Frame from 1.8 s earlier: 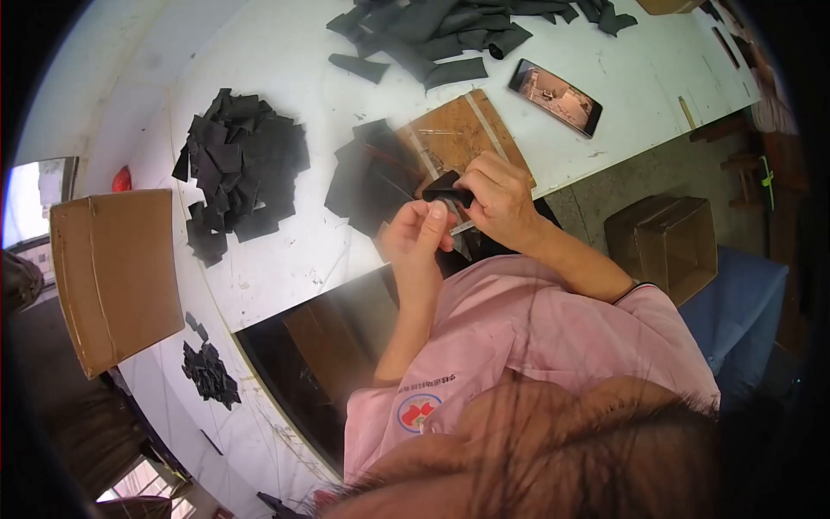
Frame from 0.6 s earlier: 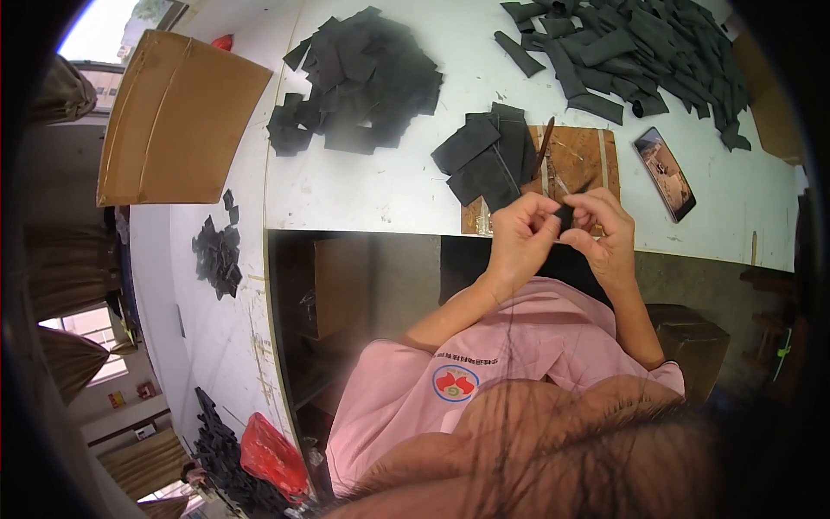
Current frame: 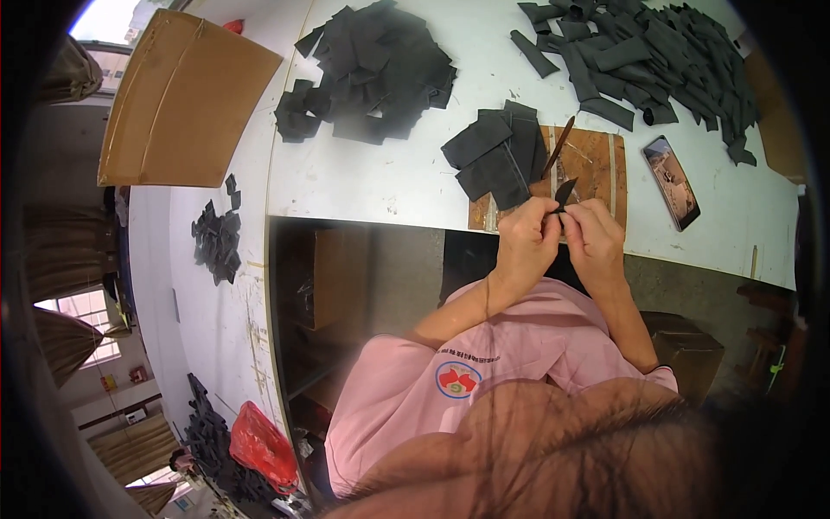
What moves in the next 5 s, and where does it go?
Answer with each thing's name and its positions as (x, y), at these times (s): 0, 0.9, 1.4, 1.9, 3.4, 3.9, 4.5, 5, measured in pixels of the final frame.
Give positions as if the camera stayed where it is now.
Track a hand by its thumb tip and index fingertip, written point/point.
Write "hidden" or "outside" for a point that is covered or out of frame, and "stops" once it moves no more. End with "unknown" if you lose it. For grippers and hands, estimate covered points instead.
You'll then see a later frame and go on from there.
black fabric sleeve: (563, 199) (542, 217) (563, 223) (558, 164) (549, 140) (561, 141) (540, 132) (541, 141)
left hand: (553, 215)/(556, 212) (534, 212)/(530, 189) (563, 232)/(551, 188) (551, 149)/(555, 100) (534, 122)/(530, 118) (582, 147)/(576, 134) (512, 107)/(521, 103) (482, 110)/(510, 89)
right hand: (569, 219)/(572, 211) (556, 209)/(551, 221) (584, 215)/(580, 221) (567, 126)/(568, 138) (548, 165)/(570, 145) (552, 162)/(570, 158) (544, 162)/(568, 165) (551, 167)/(573, 167)

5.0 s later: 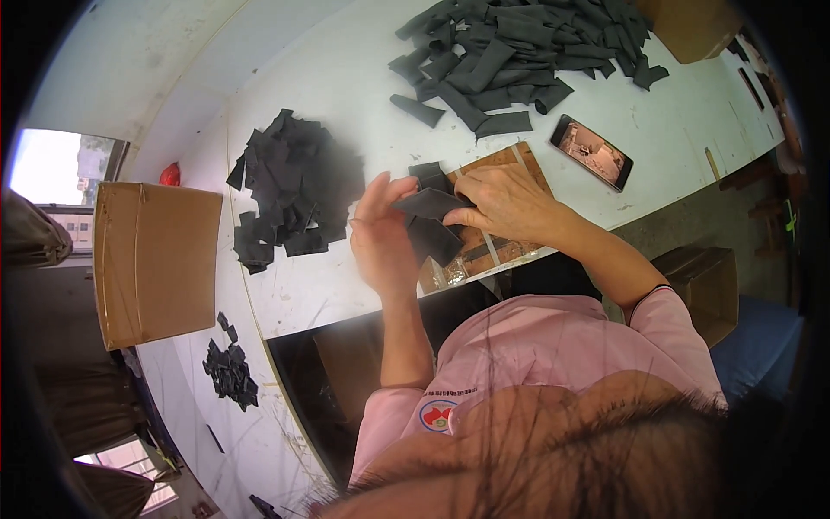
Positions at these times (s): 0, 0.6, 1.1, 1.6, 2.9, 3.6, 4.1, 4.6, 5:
black fabric sleeve: (431, 204) (425, 188) (428, 195) (438, 214) (486, 294) (492, 286) (479, 281) (483, 285) (486, 281)
left hand: (363, 214)/(382, 177) (415, 207)/(389, 192) (410, 189)/(418, 181) (413, 193)/(409, 184) (454, 267)/(457, 265) (452, 264)/(457, 262) (458, 266)/(459, 266) (459, 265)/(460, 265) (453, 262)/(455, 257)
right hand: (453, 218)/(477, 204) (446, 216)/(468, 209) (462, 219)/(486, 203) (432, 191)/(440, 180) (467, 265)/(472, 261) (472, 253)/(472, 256) (466, 256)/(474, 256) (466, 256)/(474, 254) (473, 274)/(476, 270)

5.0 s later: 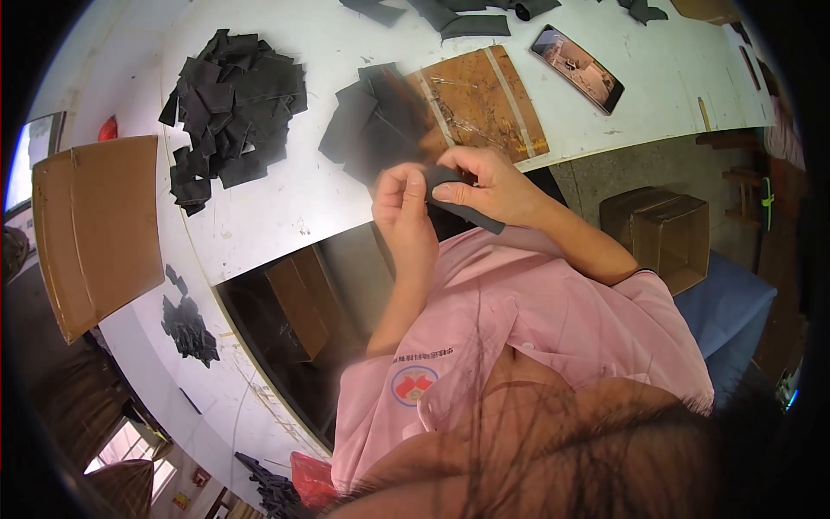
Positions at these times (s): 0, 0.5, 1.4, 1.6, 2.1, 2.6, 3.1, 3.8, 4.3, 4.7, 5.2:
black fabric sleeve: hidden (385, 143) (437, 186) (456, 204) (453, 198) (460, 192) (444, 180) (440, 167) (452, 177) (464, 149) (403, 94)
left hand: (416, 175)/(419, 169) (325, 134)/(317, 131) (405, 194)/(410, 186) (416, 161)/(423, 157) (422, 191)/(422, 192) (448, 181)/(445, 181) (440, 181)/(439, 178) (425, 176)/(414, 157) (450, 191)/(438, 153) (440, 164)/(436, 160) (349, 109)/(366, 63)
right hand: (441, 190)/(445, 185) outside (448, 161)/(457, 174) (462, 192)/(472, 191) (485, 186)/(489, 183) (458, 187)/(459, 173) (458, 181)/(459, 169) (454, 178)/(458, 188) (466, 163)/(464, 168) (462, 153)/(469, 158) (409, 72)/(426, 95)

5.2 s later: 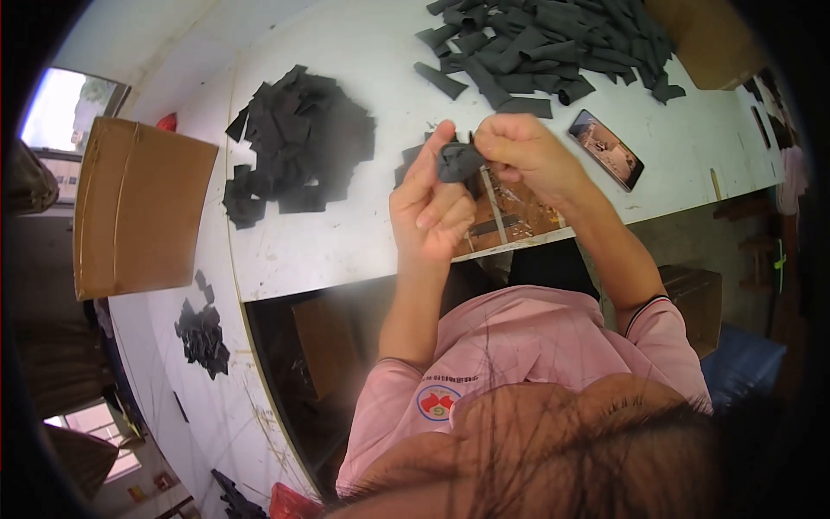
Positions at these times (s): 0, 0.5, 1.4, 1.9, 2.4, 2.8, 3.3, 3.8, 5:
black fabric sleeve: (458, 161) (454, 148) (469, 168) (459, 152) (457, 147) (475, 149) (478, 158) (450, 158) hidden
left hand: (424, 164)/(442, 129) (429, 153)/(440, 118) (463, 175)/(460, 163) (446, 159)/(445, 144) (478, 153)/(478, 142) (490, 163)/(481, 151) (479, 153)/(477, 147) (419, 150)/(426, 137) (438, 245)/(440, 236)
right hand: (475, 142)/(485, 163) (471, 127)/(482, 149) (465, 157)/(480, 173) (473, 158)/(479, 148) (472, 177)/(488, 170) (473, 171)/(484, 179) (469, 175)/(485, 178) (462, 179)/(489, 176) (476, 231)/(472, 243)

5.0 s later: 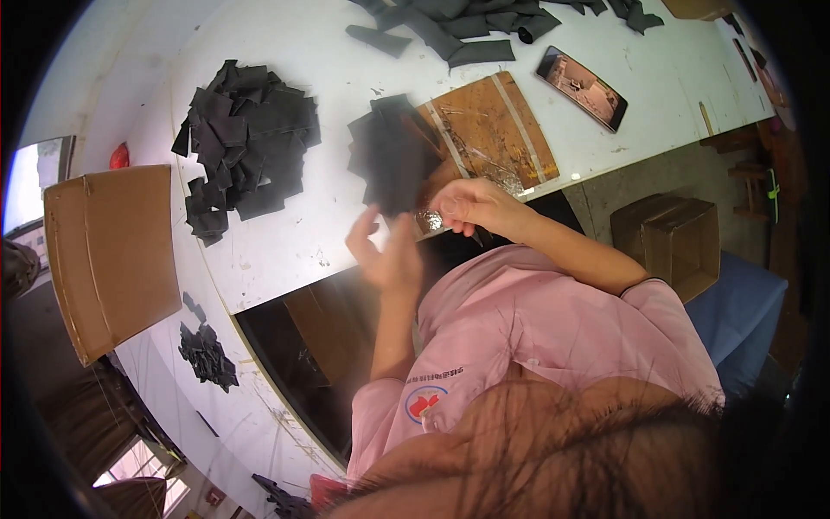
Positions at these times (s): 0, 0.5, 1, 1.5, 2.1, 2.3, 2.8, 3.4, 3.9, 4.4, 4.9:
black fabric sleeve: (396, 182) (492, 180) (497, 177) (492, 177) (470, 185) (464, 220) (457, 209) (467, 219) (451, 214) (448, 202) (385, 184)
left hand: (405, 225)/(405, 216) (453, 233)/(428, 209) (472, 225)/(454, 202) (456, 216)/(454, 211) (449, 221)/(444, 223) (462, 225)/(454, 227) (444, 219)/(434, 210) (454, 225)/(447, 211) (454, 217)/(443, 199) (442, 217)/(427, 200) (351, 184)/(363, 116)
right hand: (444, 205)/(442, 216) (474, 186)/(469, 173) (476, 182)/(473, 174) (474, 184)/(471, 177) (494, 195)/(495, 187) (471, 228)/(469, 215) (472, 212)/(470, 205) (465, 204)/(472, 218) (459, 208)/(465, 205) (455, 198)/(464, 207) (405, 160)/(423, 178)

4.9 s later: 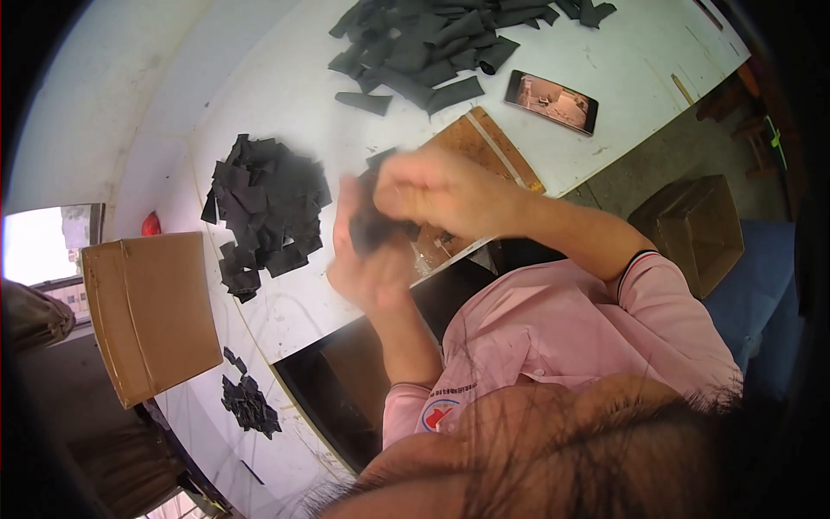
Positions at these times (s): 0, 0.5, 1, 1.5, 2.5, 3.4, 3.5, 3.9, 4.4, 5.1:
black fabric sleeve: (372, 226) (371, 179) (374, 180) (376, 179) (399, 196) (380, 190) (375, 189) (392, 187) (380, 197) (387, 191)
left hand: (349, 230)/(350, 175) (358, 186)/(359, 154) (353, 188)/(355, 171) (356, 201)/(367, 181) (379, 196)/(359, 181) (393, 176)/(380, 171) (384, 175)/(373, 171) (389, 176)/(380, 166) (343, 203)/(339, 187) (355, 197)/(343, 181)
right hand: (379, 204)/(401, 216) (373, 154)/(402, 178) (377, 160)/(400, 179) (383, 166)/(405, 186) (398, 176)/(408, 182) (412, 198)/(418, 187) (410, 194)/(413, 182) (410, 197)/(426, 187) (411, 202)/(431, 189) (429, 199)/(448, 184)

